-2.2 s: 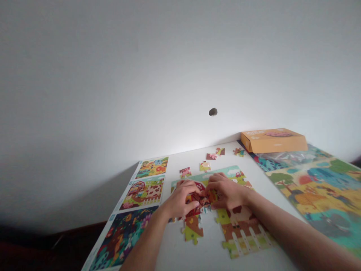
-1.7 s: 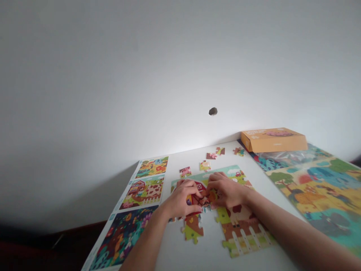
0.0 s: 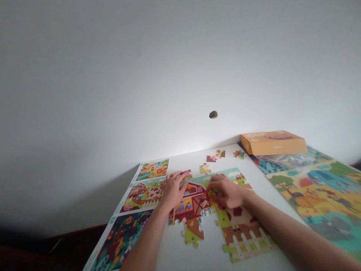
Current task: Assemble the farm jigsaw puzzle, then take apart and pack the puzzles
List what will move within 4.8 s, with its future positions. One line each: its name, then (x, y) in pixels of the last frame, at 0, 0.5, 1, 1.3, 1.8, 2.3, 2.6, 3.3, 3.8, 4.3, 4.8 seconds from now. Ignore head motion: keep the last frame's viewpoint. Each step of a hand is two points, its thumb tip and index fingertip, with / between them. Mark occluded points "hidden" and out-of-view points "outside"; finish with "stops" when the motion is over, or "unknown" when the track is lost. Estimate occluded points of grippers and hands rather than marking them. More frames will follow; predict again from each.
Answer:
green chicken puzzle piece: (205, 169) (205, 169) (205, 169) (204, 169) (190, 194) (181, 227) (175, 231) (172, 234) stops
left hand: (186, 182)/(189, 174) (189, 186)/(191, 175) (195, 195)/(197, 184) (196, 195)/(197, 184) (178, 182)/(186, 176) (183, 182)/(187, 178) (186, 184)/(189, 181) stops
right hand: (217, 199)/(208, 196) (220, 186)/(217, 178) (218, 184)/(216, 173) (205, 174)/(204, 165) (195, 188)/(195, 188) (185, 245)/(183, 220) (176, 251)/(179, 227) (175, 254)/(179, 232) (175, 253)/(179, 235) (175, 257)/(177, 231) (176, 244)/(180, 236)

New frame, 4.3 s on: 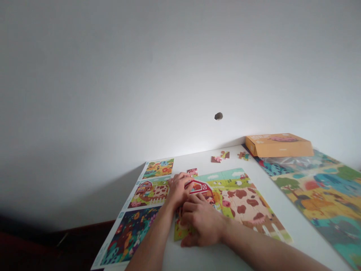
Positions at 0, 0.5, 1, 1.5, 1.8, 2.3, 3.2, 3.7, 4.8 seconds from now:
green chicken puzzle piece: (179, 230) (179, 229) (185, 223) stops
farmer puzzle piece: (244, 156) (244, 156) (244, 156) (239, 158) (238, 158) (210, 185) (215, 213) (213, 216) (213, 216)
left hand: (191, 183)/(194, 181) (192, 183)/(194, 180) (191, 181)/(193, 173) (191, 182)/(194, 173) (191, 181)/(194, 172) (206, 190)/(209, 184) (209, 210)/(207, 209) (208, 216)/(207, 211) (211, 222)/(213, 207)
right hand: (182, 251)/(183, 227) (183, 240)/(186, 232) (222, 185)/(221, 183) (240, 162)/(238, 159) (238, 160)/(240, 151) (213, 190)/(209, 175) (220, 207)/(221, 207) (222, 212)/(224, 212) (220, 209)/(221, 206)

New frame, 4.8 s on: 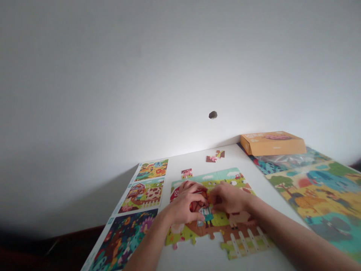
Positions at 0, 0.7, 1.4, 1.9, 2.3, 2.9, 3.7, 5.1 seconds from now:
brown and green puzzle piece: (221, 154) (220, 154) (206, 186) (204, 185) (203, 189) (206, 192) (204, 189) (208, 225)
left hand: (206, 224)/(208, 209) (205, 224)/(210, 205) (200, 196)/(195, 180) (196, 191)/(198, 186) (199, 196)/(201, 179) (201, 197)/(201, 192) (197, 191)/(200, 188) (209, 217)/(213, 211)
right hand: (215, 210)/(216, 207) (221, 158)/(221, 154) (209, 188)/(210, 188) (210, 192)/(210, 194) (209, 189)/(207, 194) (207, 188)/(211, 193) (209, 185)/(213, 194) (216, 198)/(208, 189)

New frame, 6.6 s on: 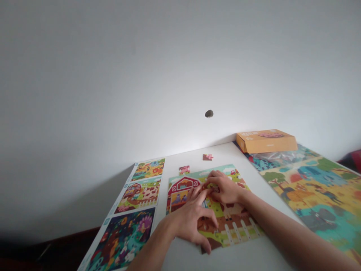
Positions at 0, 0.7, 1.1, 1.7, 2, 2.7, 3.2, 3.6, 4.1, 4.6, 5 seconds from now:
farm jigsaw puzzle: (212, 201) (212, 201) (214, 194) (218, 193) stops
brown and green puzzle piece: (212, 239) (211, 238) (221, 228) stops
brown and pink corner puzzle piece: (208, 157) (208, 157) (208, 157) (207, 158) (208, 155) (202, 197) (200, 232) (200, 234) (198, 233) (204, 185) (204, 184)
left hand: (211, 265)/(216, 227) (211, 257)/(217, 224) (180, 184)/(186, 178) (184, 185)/(187, 177) (184, 185)/(187, 177) (196, 197)/(198, 193) (191, 206)/(200, 195) (191, 209)/(200, 194) (186, 184)/(189, 174) (188, 180)/(188, 168) (191, 167)/(185, 166)
right hand: (214, 193)/(205, 188) (212, 201)/(203, 184) (215, 197)/(206, 178) (209, 158)/(209, 151) (208, 156)/(208, 154) (204, 194)/(202, 197) (204, 222)/(200, 219) (204, 224)/(200, 219) (205, 243)/(196, 222) (208, 180)/(208, 178) (206, 181)/(207, 177)

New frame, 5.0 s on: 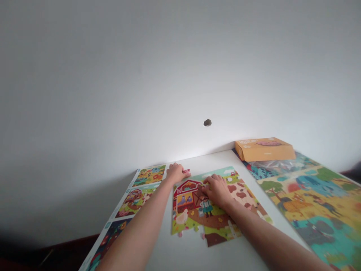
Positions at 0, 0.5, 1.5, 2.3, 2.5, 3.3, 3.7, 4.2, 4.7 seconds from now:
brown and pink corner puzzle piece: (201, 191) hidden hidden hidden hidden hidden hidden hidden (181, 229)
pink pig puzzle piece: (186, 172) (191, 189) (193, 236) (197, 240) (197, 240) (197, 241) (196, 229) stops
left hand: (191, 175)/(184, 173) (189, 188)/(186, 189) (188, 231)/(187, 225) (190, 229)/(198, 210) (193, 238)/(199, 212) (194, 243)/(200, 210) (194, 232)/(198, 203) (191, 221)/(194, 196) (179, 196)/(186, 192)
right hand: (204, 188)/(205, 184) (193, 194)/(203, 201) (195, 227)/(197, 225) (203, 232)/(203, 223) (203, 229)/(202, 220) (202, 226)/(201, 219) (202, 218)/(201, 208) (204, 191)/(203, 182) (185, 242)/(185, 231)

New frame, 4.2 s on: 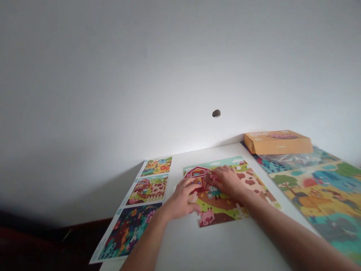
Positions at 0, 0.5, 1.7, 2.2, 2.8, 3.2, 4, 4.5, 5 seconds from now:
brown and pink corner puzzle piece: hidden (190, 218) (189, 222) (189, 223) (191, 227) hidden hidden hidden hidden
left hand: (199, 211)/(202, 187) (187, 186)/(194, 183) (185, 188)/(194, 185) (186, 187)/(194, 184) (209, 190)/(203, 173) (213, 196)/(205, 177) (218, 178)/(211, 167) stops
right hand: (212, 182)/(211, 173) (195, 231)/(195, 220) (195, 236)/(198, 226) (196, 231)/(196, 224) (211, 187)/(209, 172) (220, 177)/(221, 165) (228, 173)/(228, 163) (283, 154)/(287, 139) (273, 136)/(268, 130)

